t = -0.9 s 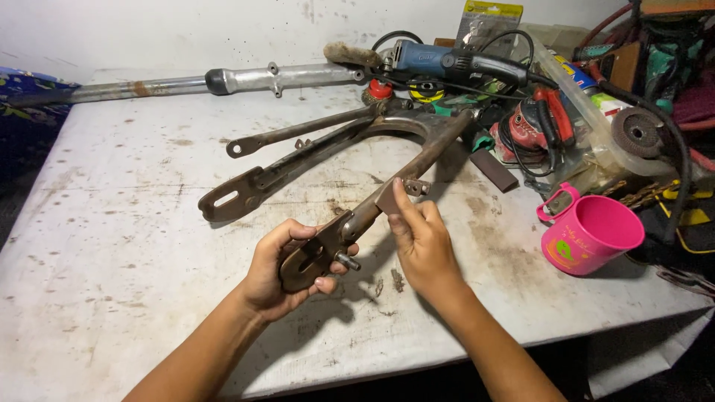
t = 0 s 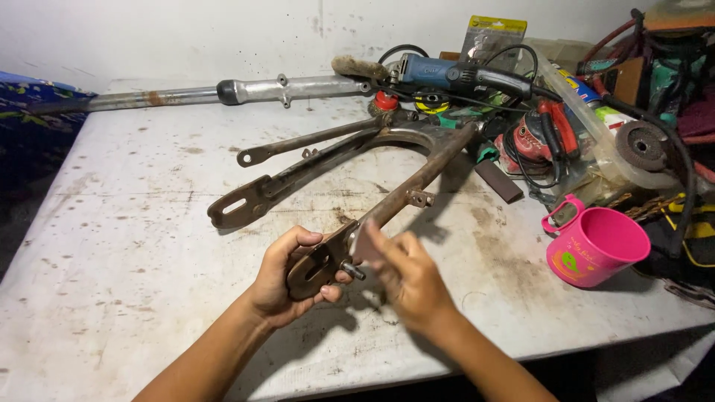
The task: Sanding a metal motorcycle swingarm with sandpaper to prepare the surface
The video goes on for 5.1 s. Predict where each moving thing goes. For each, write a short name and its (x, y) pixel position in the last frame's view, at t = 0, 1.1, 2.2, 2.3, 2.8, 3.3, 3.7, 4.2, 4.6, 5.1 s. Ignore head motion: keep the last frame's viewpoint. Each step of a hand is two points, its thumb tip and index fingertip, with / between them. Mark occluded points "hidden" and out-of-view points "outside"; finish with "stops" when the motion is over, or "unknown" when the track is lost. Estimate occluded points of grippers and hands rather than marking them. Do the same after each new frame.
rusty metal motorcycle swingarm: (419, 180) (418, 178) (419, 175) (419, 174) (420, 176) (420, 175) (421, 174) (419, 176) (420, 195) (406, 193)
folded brown sandpaper: (365, 242) (393, 212) (394, 209) (381, 222) (403, 225) (419, 236) (398, 222) (399, 239) (454, 234) (433, 169)
left hand: (320, 235)/(359, 241) (317, 233)/(359, 240) (307, 227)/(352, 235) (309, 228)/(353, 235) (308, 229)/(353, 235) (306, 226)/(352, 235) (307, 227)/(351, 235) (312, 230)/(356, 235) (342, 261)/(358, 259) (315, 252)/(325, 245)
right hand: (382, 251)/(379, 211) (390, 245)/(390, 208) (394, 232)/(394, 202) (380, 246)/(388, 206) (396, 244)/(408, 204) (435, 228)/(399, 241) (398, 242)/(406, 204) (398, 253)/(395, 220) (461, 246)/(445, 218) (431, 176)/(429, 152)

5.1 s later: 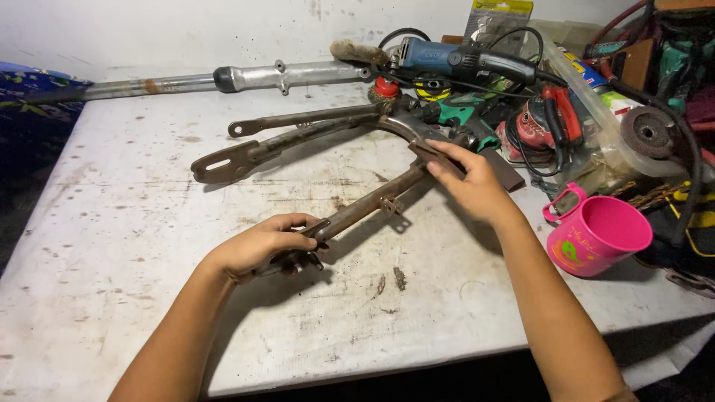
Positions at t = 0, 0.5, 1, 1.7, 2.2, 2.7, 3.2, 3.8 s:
rusty metal motorcycle swingarm: (404, 182) (405, 181) (400, 191) (419, 175) (412, 181) stops
folded brown sandpaper: (433, 157) (431, 150) (419, 168) (381, 192) (350, 223) (371, 210) (378, 211) (368, 212)
left hand: (313, 241)/(324, 234) (320, 245)/(328, 244) (318, 251)/(325, 242) (349, 244)/(347, 216) (348, 245)/(343, 211) (344, 244)/(332, 205) (343, 243)/(332, 206) (337, 238)/(335, 201)
right hand: (431, 165)/(429, 141) (422, 159)/(423, 137) (435, 183)/(419, 167) (395, 211)/(365, 200) (359, 231)/(347, 217) (362, 235)/(360, 221) (371, 247)/(361, 218) (386, 223)/(368, 219)

